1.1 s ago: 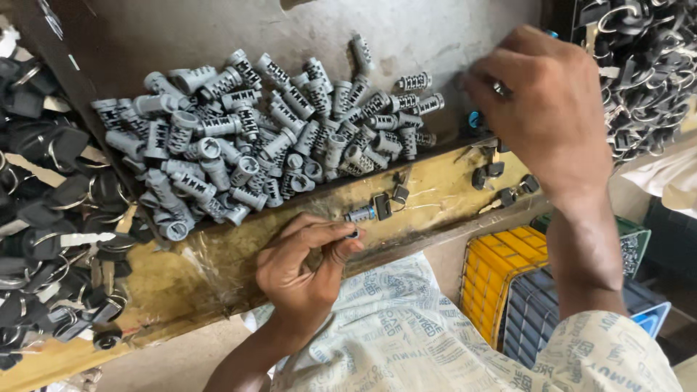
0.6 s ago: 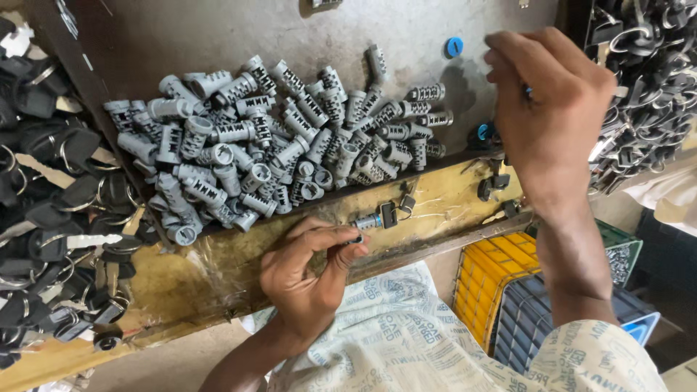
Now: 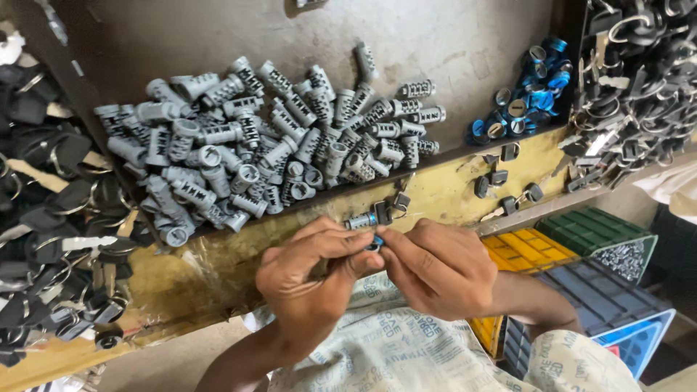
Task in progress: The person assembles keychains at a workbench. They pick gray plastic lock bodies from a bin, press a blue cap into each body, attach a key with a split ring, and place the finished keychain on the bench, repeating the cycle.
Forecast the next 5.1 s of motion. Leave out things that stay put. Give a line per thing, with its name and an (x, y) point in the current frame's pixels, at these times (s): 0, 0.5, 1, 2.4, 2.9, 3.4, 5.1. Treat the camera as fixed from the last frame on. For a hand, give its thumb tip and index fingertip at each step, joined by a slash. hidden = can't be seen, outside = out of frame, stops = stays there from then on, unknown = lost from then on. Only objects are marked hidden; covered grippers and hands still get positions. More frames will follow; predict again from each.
gray lock body: (368, 247) (357, 251) (346, 256) (354, 265) hidden hidden hidden
blue cap: (377, 241) (366, 249) (355, 256) (361, 260) hidden hidden hidden
left hand: (376, 255)/(366, 245) (385, 287)/(389, 262) (359, 262)/(361, 242) (357, 268)/(363, 245) (278, 265)/(305, 259) (309, 246)/(326, 241) (269, 261)/(276, 257)
right hand: (390, 245)/(388, 227) (377, 290)/(390, 273) (406, 241)/(427, 212) (388, 280)/(398, 268) unknown

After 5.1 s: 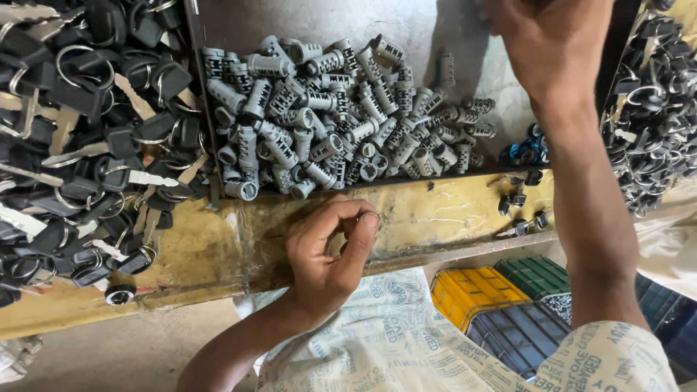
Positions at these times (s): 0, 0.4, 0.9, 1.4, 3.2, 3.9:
tiny metal lock part: hidden (479, 148) (436, 217) (430, 227) hidden hidden
left hand: (368, 218)/(371, 217) (391, 215)/(394, 224) (431, 214)/(425, 210) (423, 225)/(420, 227) (384, 223)/(382, 227) (427, 221)/(421, 222)
right hand: outside (482, 144)/(472, 159) (449, 216)/(438, 216) (438, 228)/(433, 223) (496, 2)/(485, 11) (445, 230)/(441, 230)

